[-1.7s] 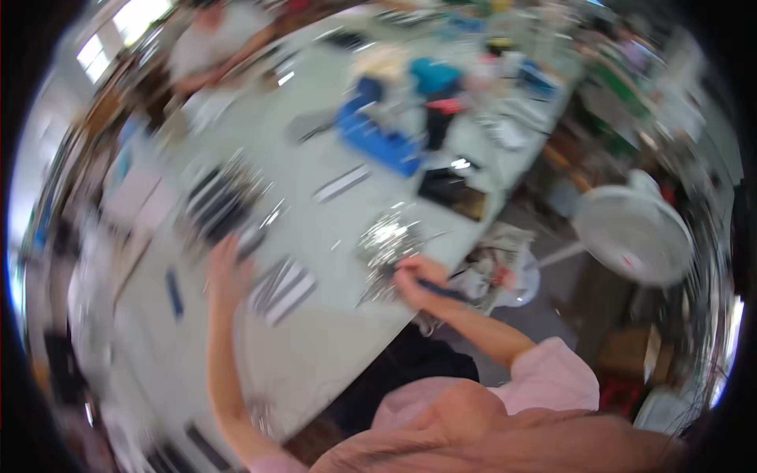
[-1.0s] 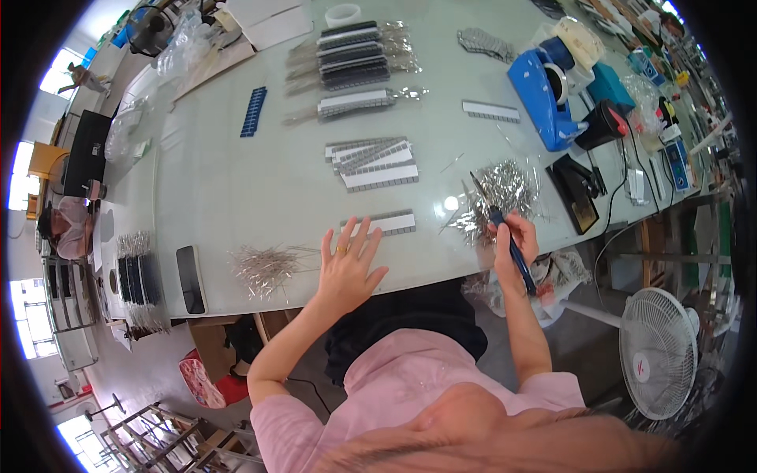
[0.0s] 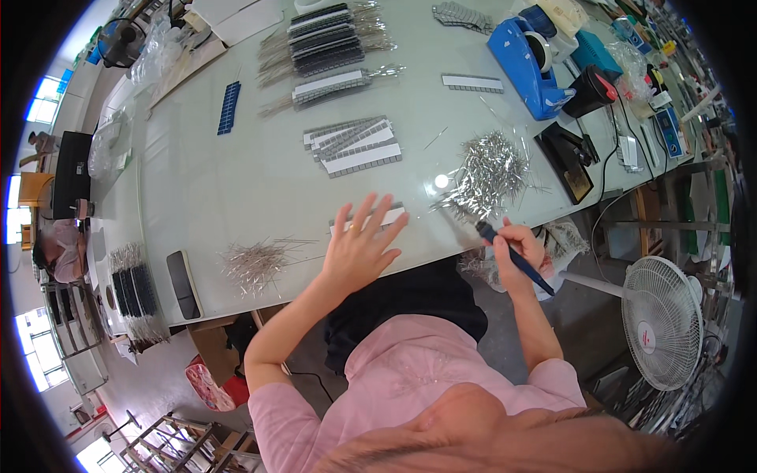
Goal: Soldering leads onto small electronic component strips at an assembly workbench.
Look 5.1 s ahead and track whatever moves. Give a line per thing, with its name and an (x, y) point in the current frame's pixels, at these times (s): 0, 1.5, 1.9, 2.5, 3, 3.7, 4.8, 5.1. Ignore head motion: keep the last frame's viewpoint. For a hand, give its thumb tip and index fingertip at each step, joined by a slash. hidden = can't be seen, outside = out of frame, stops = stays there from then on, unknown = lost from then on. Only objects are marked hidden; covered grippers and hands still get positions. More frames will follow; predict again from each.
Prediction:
blue-handled soldering iron: (500, 245) (473, 255) (493, 245) (431, 263) (396, 267) (481, 220) (505, 209) (504, 210)
white and grey cell strip: (369, 220) (380, 227) (380, 230) (380, 230) (380, 230) (382, 229) (332, 85) (333, 86)
left hand: (395, 251)/(405, 215) (392, 270)/(396, 239) (332, 282)/(315, 260) (349, 275)/(331, 248) (351, 276)/(333, 248) (415, 277)/(389, 226) (333, 83)/(337, 73) (369, 179)/(370, 148)
right hand: (495, 237)/(500, 233) (464, 251)/(472, 246) (486, 236)/(490, 239) (426, 260)/(429, 254) (386, 264)/(388, 258) (477, 212)/(479, 208) (502, 202)/(505, 197) (504, 205)/(505, 200)

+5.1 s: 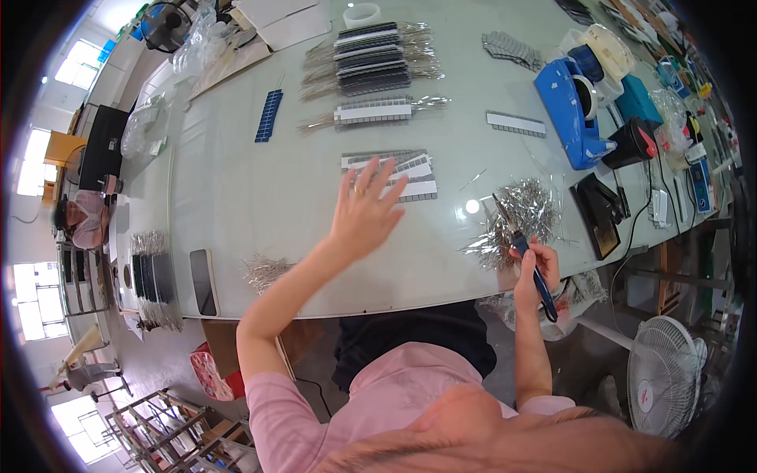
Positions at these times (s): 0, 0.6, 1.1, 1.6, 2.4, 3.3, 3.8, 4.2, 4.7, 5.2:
blue-handled soldering iron: (528, 257) (516, 277) (529, 284) (501, 310) (485, 306) (453, 308) (417, 309) (409, 313) (473, 279) (522, 268)
white and grey cell strip: (400, 192) (403, 257) (399, 261) (402, 267) (401, 265) (398, 269) (398, 269) (398, 269) (404, 267) (414, 304)
left hand: (399, 210)/(403, 179) (412, 298)/(409, 261) (455, 290)/(457, 255) (404, 304)/(408, 274) (403, 304)/(408, 274) (369, 305)/(355, 281) (377, 304)/(363, 277) (375, 307)/(361, 280) (423, 316)/(407, 279) (411, 308)/(420, 295)
right hand: (528, 251)/(530, 246) (514, 269)/(518, 265) (528, 278)/(533, 274) (495, 304)/(501, 300) (479, 301)/(486, 297) (450, 304)/(453, 299) (410, 306)/(414, 302) (403, 311)/(406, 304) (472, 272)/(474, 265) (520, 260)/(522, 255)

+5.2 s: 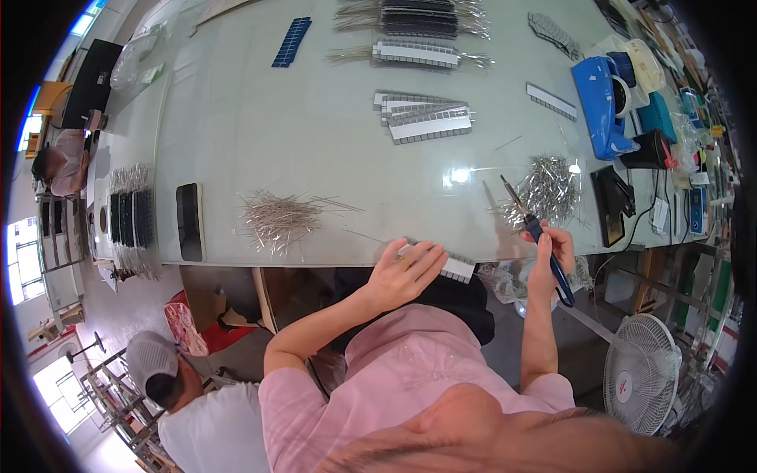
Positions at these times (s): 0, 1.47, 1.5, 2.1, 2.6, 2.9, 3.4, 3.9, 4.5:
blue-handled soldering iron: (542, 242) (537, 234) (535, 233) (537, 236) (539, 262) (549, 267) (526, 277) (521, 276) (528, 268)
white and grey cell strip: (436, 261) (420, 50) stops
white and grey cell strip: (432, 127) (432, 127) (432, 127) (430, 160) (421, 216) (419, 216) (430, 217) stops
left hand: (427, 266)/(440, 253) (437, 119)/(436, 85) (438, 133)/(439, 99) (422, 199)/(434, 164) (447, 265)/(459, 224) (484, 254)/(495, 219) (427, 259)/(437, 228) (431, 258)/(443, 227) (424, 261)/(432, 227)
right hand: (542, 234)/(543, 229) (537, 228)/(540, 224) (537, 228)/(539, 224) (537, 228)/(539, 224) (537, 256)/(541, 254) (549, 260)/(552, 258) (522, 271)/(528, 269) (519, 271)/(524, 268) (524, 260)/(527, 258)

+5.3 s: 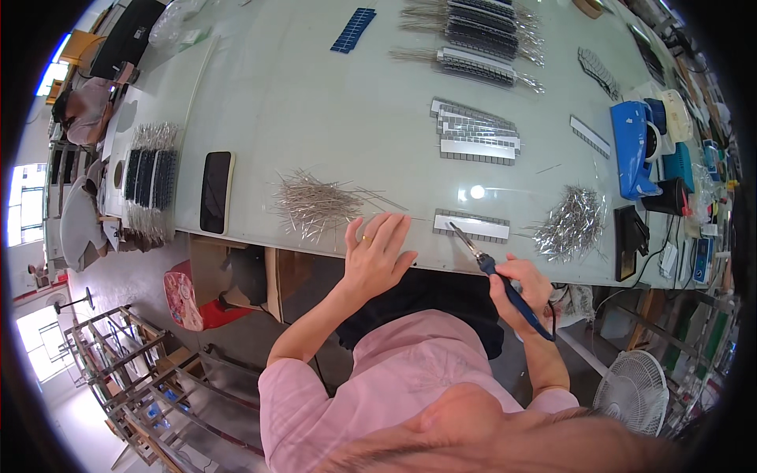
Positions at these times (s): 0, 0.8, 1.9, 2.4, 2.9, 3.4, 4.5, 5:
blue-handled soldering iron: (500, 279) (480, 270) (558, 262) (573, 253) (563, 254) (563, 251) (559, 271) (542, 290)
white and grey cell strip: (472, 226) (472, 226) (471, 238) (499, 224) (477, 68) (476, 61) stops
white and grey cell strip: (478, 150) (478, 150) (478, 150) (478, 150) (478, 150) (475, 167) (460, 203) (463, 217)
left hand: (411, 251)/(405, 219) (416, 253)/(413, 219) (464, 275)/(475, 238) (478, 226)/(495, 215) (477, 68)/(485, 57) (458, 212)/(470, 177) (457, 252)/(475, 217) (454, 263)/(469, 232)
right hand: (495, 274)/(501, 268) (472, 265)/(480, 260) (563, 255)/(561, 251) (581, 245)/(578, 242) (566, 248)/(569, 244) (566, 245)/(567, 240) (558, 261)/(561, 260) (539, 283)/(545, 282)

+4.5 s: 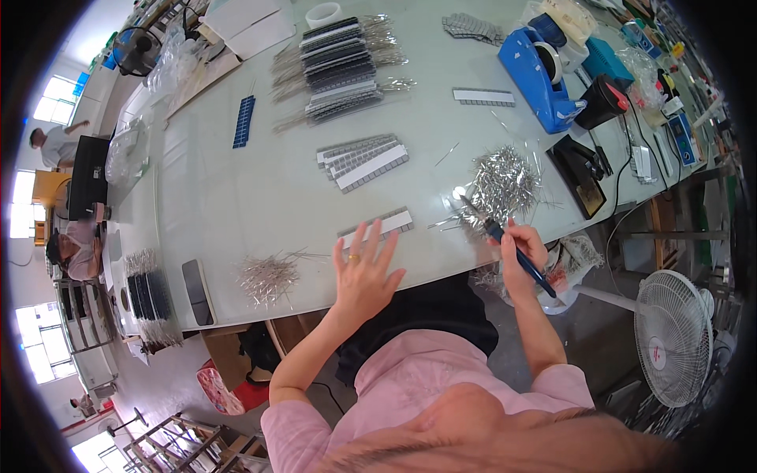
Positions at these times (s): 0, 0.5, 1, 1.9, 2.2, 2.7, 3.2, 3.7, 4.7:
blue-handled soldering iron: (509, 244) (490, 271) (485, 266) (483, 263) (489, 263) (508, 212) (500, 203) (502, 220) (502, 209)
white and grey cell strip: (376, 228) (388, 239) stops
blue solar cell strip: (244, 122) (244, 122) (244, 122) (244, 122) (244, 122) (244, 122) (244, 122) (253, 113) (251, 161)
left hand: (398, 271)/(396, 234) (401, 281)/(400, 249) (402, 280)/(399, 249) (402, 280)/(403, 245) (405, 280)/(402, 243) (465, 405)/(501, 402) (335, 174)/(341, 170) (257, 125)/(243, 124) (243, 176)/(243, 170)
right hand: (503, 234)/(506, 232) (485, 266)/(489, 263) (481, 260)/(484, 258) (477, 258)/(483, 254) (482, 256)/(487, 254) (509, 203)/(508, 204) (499, 193)/(499, 197) (504, 207)/(504, 211) (502, 201)/(502, 200)

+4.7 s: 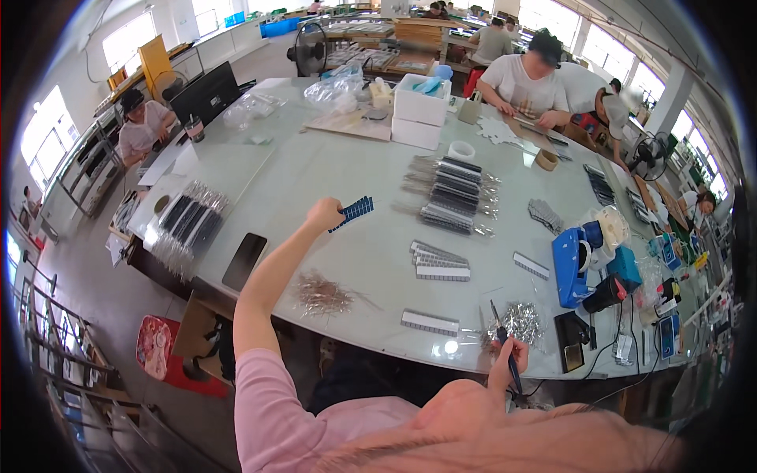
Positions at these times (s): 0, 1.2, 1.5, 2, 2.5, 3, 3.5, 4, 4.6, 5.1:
blue solar cell strip: (352, 212) (363, 228) (356, 228) (344, 223) (361, 235) (355, 236) (340, 234) (328, 226) (332, 216) (328, 219)
left hand: (339, 217)/(340, 213) (370, 242)/(349, 221) (359, 240)/(348, 229) (345, 222)/(339, 220) (357, 243)/(351, 238) (356, 249)/(343, 238) (338, 241)/(333, 236) (327, 224)/(329, 225) (330, 218)/(333, 216) (328, 219)/(330, 216)
right hand: (509, 340)/(509, 341) (505, 336)/(505, 338) (504, 339)/(504, 342) (506, 343)/(507, 343) (507, 346)/(507, 345) (504, 345)/(504, 345) (499, 343)/(501, 342) (501, 329)/(502, 332) stops

